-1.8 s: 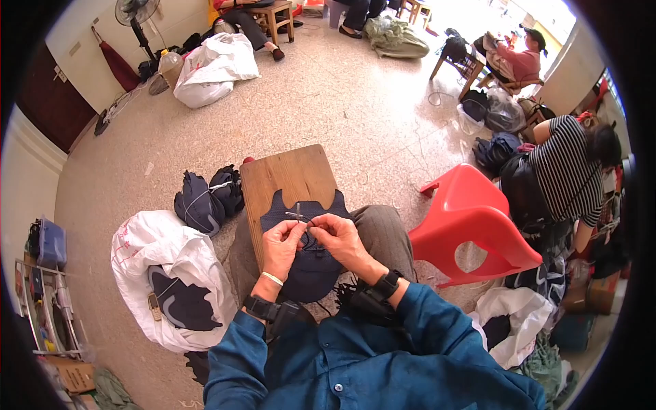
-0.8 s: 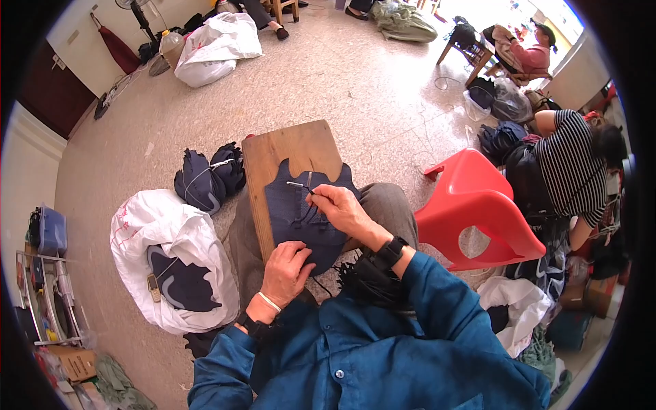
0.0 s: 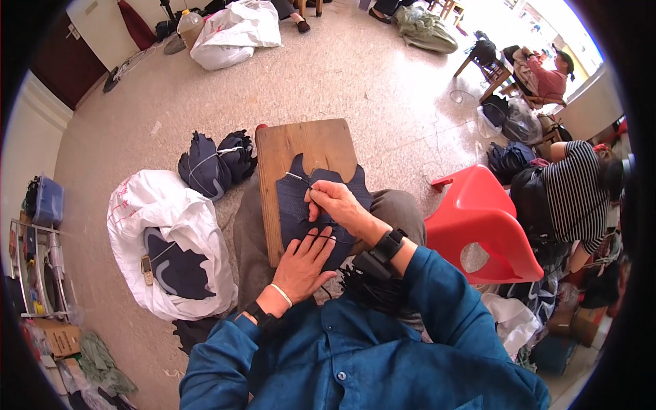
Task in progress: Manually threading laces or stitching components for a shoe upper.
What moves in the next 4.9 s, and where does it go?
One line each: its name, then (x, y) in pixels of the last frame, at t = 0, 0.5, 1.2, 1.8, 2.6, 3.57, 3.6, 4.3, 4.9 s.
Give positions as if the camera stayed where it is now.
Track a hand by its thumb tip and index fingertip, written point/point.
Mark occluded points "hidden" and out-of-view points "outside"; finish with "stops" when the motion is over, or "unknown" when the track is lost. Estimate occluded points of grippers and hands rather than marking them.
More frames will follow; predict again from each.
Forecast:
navy fabric shoe upper: (313, 217) (322, 207) (320, 210) (322, 194) (322, 192) (325, 208) (325, 208) (328, 213) (331, 224)
black shoelace: (311, 197) (328, 177) (343, 181) (354, 178) (317, 210) (342, 191) (343, 189) (336, 183) (329, 191)
left hand: (334, 275)/(332, 239) (336, 279)/(332, 238) (323, 260)/(321, 229) (329, 223)/(328, 211) (315, 222)/(306, 200) (330, 257)/(336, 240) (330, 257)/(336, 240) (320, 225)/(319, 209) (338, 159)/(346, 159)
right hand: (311, 191)/(307, 202) (329, 117)/(324, 125) (349, 137)/(339, 147) (361, 155)/(350, 159) (327, 213)/(325, 207) (338, 139)/(328, 149) (335, 134)/(326, 144) (322, 139)/(312, 151) (349, 183)/(333, 174)

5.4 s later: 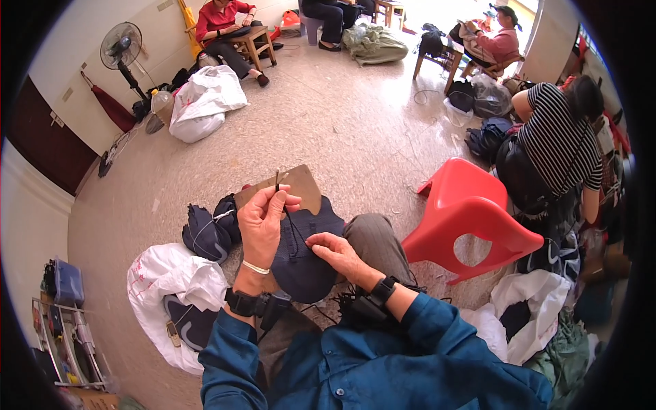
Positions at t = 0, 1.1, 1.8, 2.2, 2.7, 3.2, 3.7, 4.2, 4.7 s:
black shoelace: (290, 223) (287, 225) (293, 227) (295, 232) (293, 231) (299, 238) (299, 230) stops
left hand: (284, 191)/(289, 188) (274, 186)/(274, 182) (276, 194)/(277, 191) (290, 207)/(292, 195) (287, 207)/(289, 195) (275, 230)/(274, 225) (283, 213)/(282, 207) (297, 206)/(299, 203) (292, 208)/(294, 206)
right hand: (313, 247)/(307, 242) (307, 248)/(308, 247) (310, 245)/(309, 239) (290, 219)/(283, 218) (289, 224)/(284, 230) (293, 218)/(285, 223) (298, 214)/(287, 217) (301, 211)/(289, 216) (300, 210)/(289, 221)

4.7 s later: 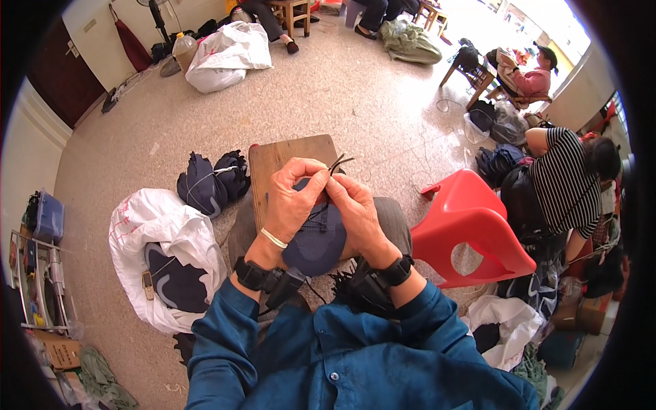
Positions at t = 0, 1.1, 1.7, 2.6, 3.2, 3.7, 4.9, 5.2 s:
black shoelace: (326, 195) (312, 194) (288, 206) (319, 200) (324, 203) (326, 206) (325, 213) (324, 212)
left hand: (323, 172)/(323, 171) (312, 163)/(318, 164) (262, 172)/(271, 170) (324, 178)/(329, 169) (313, 237)/(311, 232) (321, 235)/(319, 232) (305, 241)/(302, 234) (300, 238)/(297, 236)
right hand: (331, 176)/(315, 185) (332, 223)/(327, 212) (329, 232)/(324, 221) (312, 207)/(316, 204) (320, 204)/(326, 205) (323, 207)/(322, 211) stops

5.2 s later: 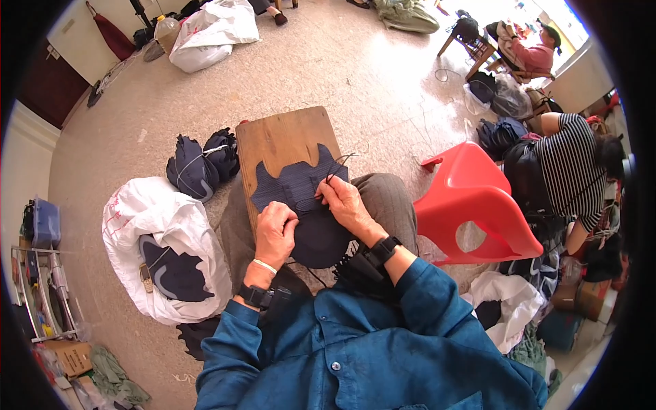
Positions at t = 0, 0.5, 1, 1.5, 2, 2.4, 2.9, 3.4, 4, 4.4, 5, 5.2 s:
black shoelace: (321, 191) (319, 190) (307, 181) (310, 187) (311, 186) (319, 192) (311, 186) (316, 185) (309, 176) stops
left hand: (296, 220)/(293, 219) (305, 235)/(302, 224) (309, 241)/(310, 228) (308, 242)/(310, 228) (309, 239)/(308, 219) (308, 226)/(303, 206) (307, 195)/(299, 191) (311, 187)/(311, 187) (307, 148)/(314, 143) (297, 144)/(303, 134) (297, 138)/(301, 127) (299, 139)/(302, 128)
right hand: (322, 184)/(322, 191) (323, 180)/(322, 189) (330, 202)/(329, 202) (329, 201)/(328, 194) (324, 194)/(326, 189) (317, 164)/(324, 164) (322, 189)/(318, 187) (321, 201)/(317, 192) (314, 209)/(311, 196) stops

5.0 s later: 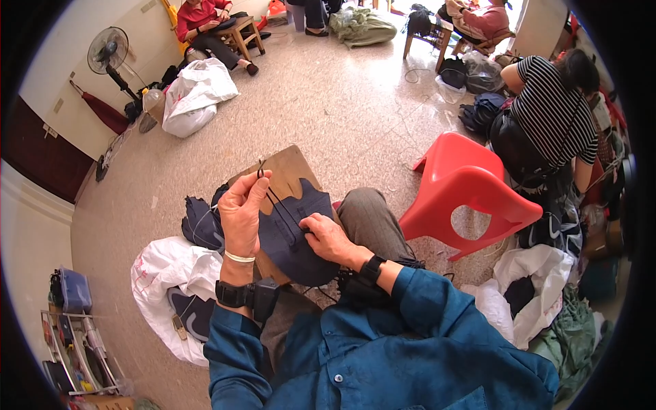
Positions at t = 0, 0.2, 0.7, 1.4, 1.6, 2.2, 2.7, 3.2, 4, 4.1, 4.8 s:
black shoelace: (279, 207) (279, 208) (279, 218) (292, 242) (292, 238) (296, 236) (295, 236) (301, 233) (304, 235) stops
left hand: (262, 180)/(265, 171) (264, 181)/(266, 171) (255, 182)/(259, 173) (272, 231)/(276, 228) (291, 244)/(288, 237) (295, 249)/(290, 239) (294, 249)/(288, 240) (297, 251)/(290, 247) (300, 252)/(296, 246) (300, 252)/(296, 246) (302, 243)/(298, 242)
right hand: (308, 234)/(302, 225) (308, 235)/(302, 224) (303, 231)/(305, 229) (304, 243)/(300, 239) (298, 244)/(298, 241) (303, 246)/(303, 242) (309, 250)/(306, 246) (326, 235)/(322, 232) (312, 228)/(311, 225) (312, 227)/(311, 224) (321, 230)/(313, 227)

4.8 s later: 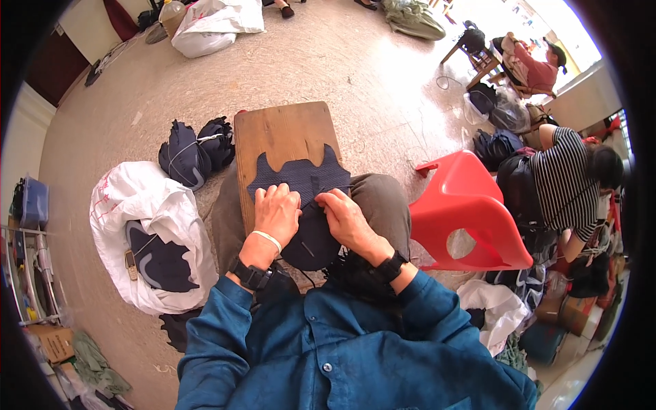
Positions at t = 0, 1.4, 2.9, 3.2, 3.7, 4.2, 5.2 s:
black shoelace: (309, 206) (307, 201) (311, 195) (311, 188) (311, 191) (289, 192) (299, 214)
left hand: (299, 211)/(296, 209) (300, 207)/(295, 202) (302, 200)/(298, 201) (309, 196)/(305, 187) (294, 184)/(299, 173) (270, 159)/(282, 155) (271, 209)/(269, 208)
right hand: (327, 205)/(319, 198) (324, 207)/(314, 201) (311, 194)/(318, 193) (312, 198)/(315, 193) (318, 187)/(326, 183) (307, 182)/(316, 177) (321, 205)/(329, 209)

